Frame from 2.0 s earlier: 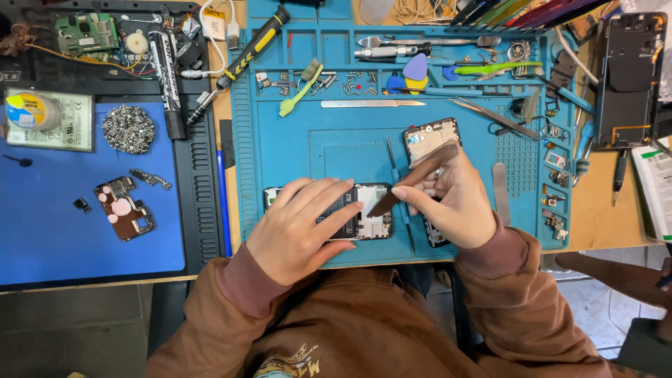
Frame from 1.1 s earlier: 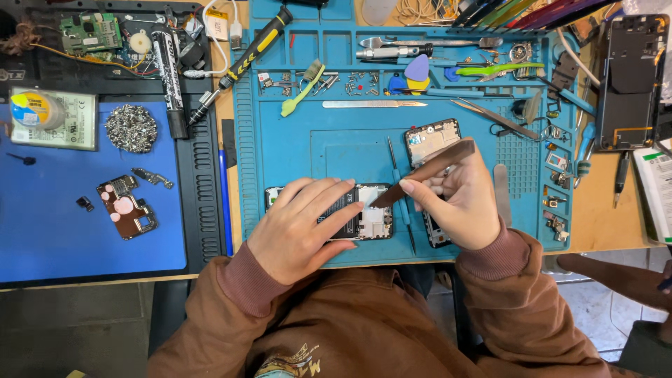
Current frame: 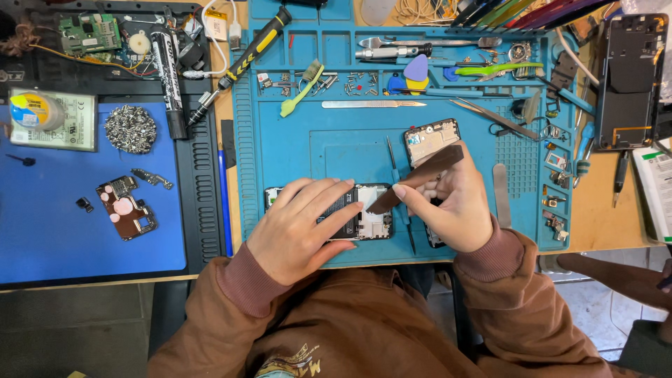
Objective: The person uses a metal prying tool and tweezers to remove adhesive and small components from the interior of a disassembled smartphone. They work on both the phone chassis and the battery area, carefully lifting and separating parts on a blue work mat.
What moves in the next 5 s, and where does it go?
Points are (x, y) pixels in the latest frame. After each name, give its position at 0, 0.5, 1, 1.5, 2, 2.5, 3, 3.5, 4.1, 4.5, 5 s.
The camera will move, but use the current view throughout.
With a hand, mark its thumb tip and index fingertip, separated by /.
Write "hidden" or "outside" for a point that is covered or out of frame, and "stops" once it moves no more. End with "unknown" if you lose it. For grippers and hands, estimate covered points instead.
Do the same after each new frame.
flat metal prying blade: (416, 178) (415, 178) (412, 181) (446, 176) (498, 172) (503, 133) (496, 130) (497, 130) (501, 130) (513, 126) (488, 168)
right hand: (400, 185)/(420, 166) (398, 185)/(415, 168) (397, 188)/(410, 170) (433, 186)/(452, 162) (485, 180)/(496, 166) (484, 138)/(510, 124) (477, 139)/(509, 119) (477, 141)/(506, 121) (482, 142)/(515, 122) (495, 123)/(513, 129) (479, 169)/(477, 156)

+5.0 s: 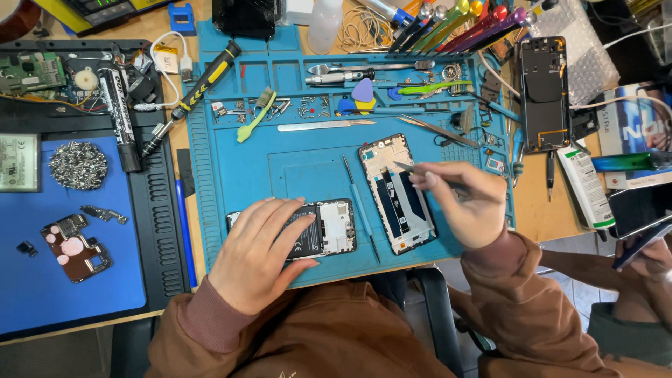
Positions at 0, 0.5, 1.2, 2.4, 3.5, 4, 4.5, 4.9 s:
flat metal prying blade: (433, 176) (397, 173) (394, 172) (450, 218) (307, 281) (296, 284) (305, 275) (339, 247)
blue double-ended spudger: (361, 209) (361, 209) (361, 209) (361, 209) (361, 209) (361, 201) (422, 275) (424, 273)
left hand: (320, 259)/(310, 218) (320, 259)/(310, 219) (320, 258)/(310, 218) (355, 305)/(361, 306) (316, 260)/(338, 260) (304, 261)/(328, 263) (314, 273)/(330, 247) (344, 228)/(366, 222)
right hand: (425, 178)/(422, 167) (407, 199)/(392, 182) (395, 203)/(382, 184) (448, 218)/(435, 195) (398, 221)/(405, 217) (365, 221)/(369, 210) (391, 263)/(410, 268) (417, 268)/(406, 251)

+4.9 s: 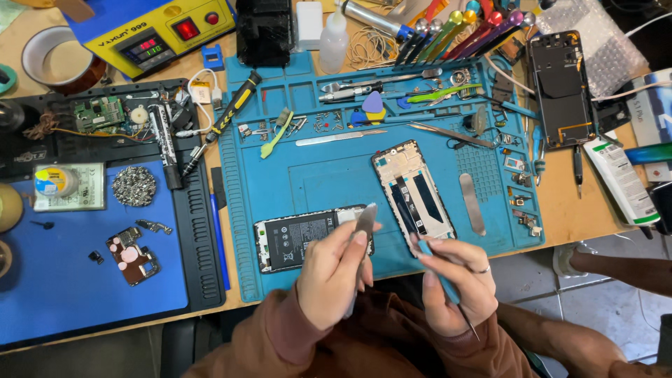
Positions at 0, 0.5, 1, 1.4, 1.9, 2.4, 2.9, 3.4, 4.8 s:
flat metal prying blade: (357, 252) (370, 179) (369, 178) (370, 178) (369, 178) (366, 172) (365, 171) (360, 171) (296, 202)
blue double-ended spudger: (441, 275) (435, 233) (424, 210) (420, 210) (422, 210) (420, 214) (420, 215) (423, 213) (449, 234)
left hand: (361, 233)/(383, 228) (382, 181)/(376, 176) (380, 179)/(372, 178) (381, 177)/(373, 178) (378, 176)/(372, 177) (373, 172)/(366, 173) (374, 171)/(366, 174) (368, 172)/(360, 173) (302, 193)/(306, 193)
right hand: (434, 270)/(423, 254) (433, 227)/(414, 215) (420, 224)/(404, 203) (421, 223)/(404, 203) (422, 222)/(406, 202) (410, 220)/(409, 201) (417, 223)/(407, 205) (423, 223)/(409, 210) (449, 239)/(467, 236)

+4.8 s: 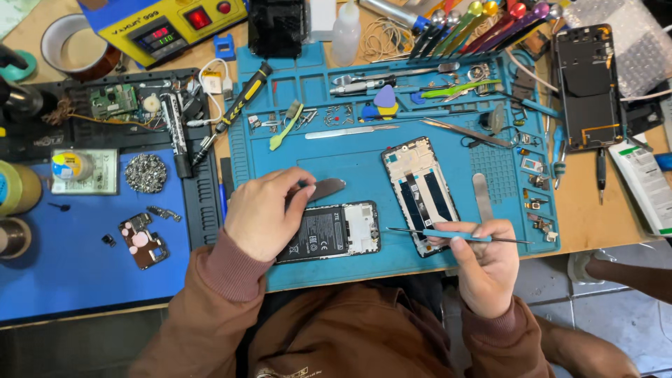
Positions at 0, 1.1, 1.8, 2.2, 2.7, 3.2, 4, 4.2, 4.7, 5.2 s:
flat metal prying blade: (301, 195) (310, 179) stops
blue double-ended spudger: (457, 235) (449, 238) (451, 245) (432, 233) (430, 227) stops
left hand: (308, 187)/(312, 187) (316, 177)/(322, 173) (341, 255)/(328, 208) (339, 251)/(329, 219) stops
right hand: (457, 239)/(476, 237) (457, 242)/(475, 227) (458, 246)/(457, 237) (434, 237)/(470, 234) (432, 230)/(472, 229) stops

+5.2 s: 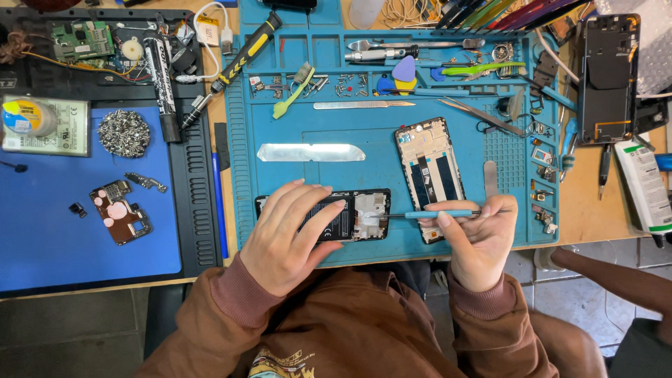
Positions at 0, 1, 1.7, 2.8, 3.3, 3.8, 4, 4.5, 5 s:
blue double-ended spudger: (440, 214) (437, 212) (480, 202) (493, 146) (490, 143) (494, 147) (495, 146) (495, 147) (501, 163)
right hand: (441, 217)/(482, 215) (438, 216)/(478, 214) (483, 204)/(515, 200) (499, 129)/(529, 146) (496, 126)/(536, 139) (497, 145)/(541, 148) (494, 148)/(540, 149) (496, 151)/(540, 152) (520, 170)/(551, 173)

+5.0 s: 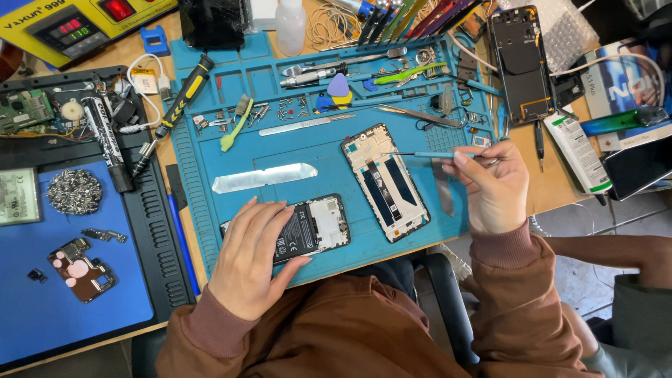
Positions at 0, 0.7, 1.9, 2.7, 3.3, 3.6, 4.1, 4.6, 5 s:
blue double-ended spudger: (443, 155) (448, 198) (421, 173) (423, 175) (427, 176) (429, 174) (439, 182) (400, 222) (389, 196)
left hand: (310, 254)/(291, 210) (310, 256)/(291, 213) (311, 256)/(292, 212) (311, 255)/(293, 213) (311, 255)/(293, 213) (311, 255)/(293, 213) (309, 255)/(292, 214) (304, 254)/(290, 224) (310, 263)/(292, 217)
right hand: (460, 158)/(487, 157) (469, 194)/(457, 199) (441, 182)/(419, 169) (436, 188)/(420, 170) (436, 184)/(423, 169) (448, 178)/(427, 163) (459, 186)/(441, 164) (412, 214)/(397, 219) (397, 188)/(382, 194)

